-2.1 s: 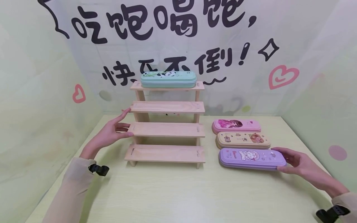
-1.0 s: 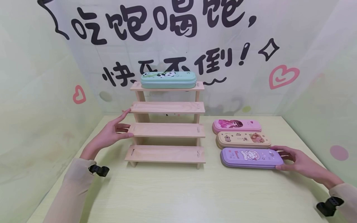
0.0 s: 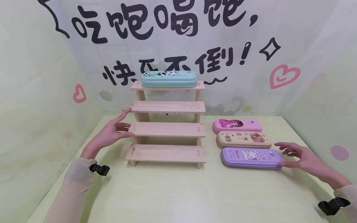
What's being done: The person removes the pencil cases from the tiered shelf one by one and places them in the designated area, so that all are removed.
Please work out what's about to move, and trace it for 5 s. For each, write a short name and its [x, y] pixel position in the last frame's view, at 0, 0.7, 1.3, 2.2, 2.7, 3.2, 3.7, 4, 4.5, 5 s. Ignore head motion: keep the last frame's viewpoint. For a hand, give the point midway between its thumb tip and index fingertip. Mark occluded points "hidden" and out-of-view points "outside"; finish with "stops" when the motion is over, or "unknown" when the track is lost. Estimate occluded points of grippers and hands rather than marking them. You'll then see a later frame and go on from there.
right hand: [280, 154] [253, 131] [225, 112] [202, 81] [193, 76] [189, 76] [190, 78] [191, 77] [191, 78] [192, 81]

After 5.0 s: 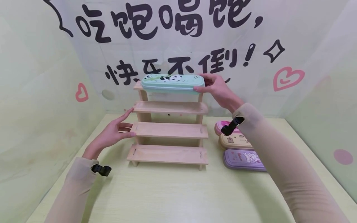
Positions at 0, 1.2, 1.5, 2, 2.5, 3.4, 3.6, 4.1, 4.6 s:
mint green panda pencil case: [173, 83] [184, 104] [189, 111] [198, 124] [210, 138] [244, 156] [252, 161] [263, 175] [266, 179]
right hand: [195, 82] [208, 106] [213, 112] [223, 124] [237, 137] [273, 158] [281, 163] [293, 175] [295, 180]

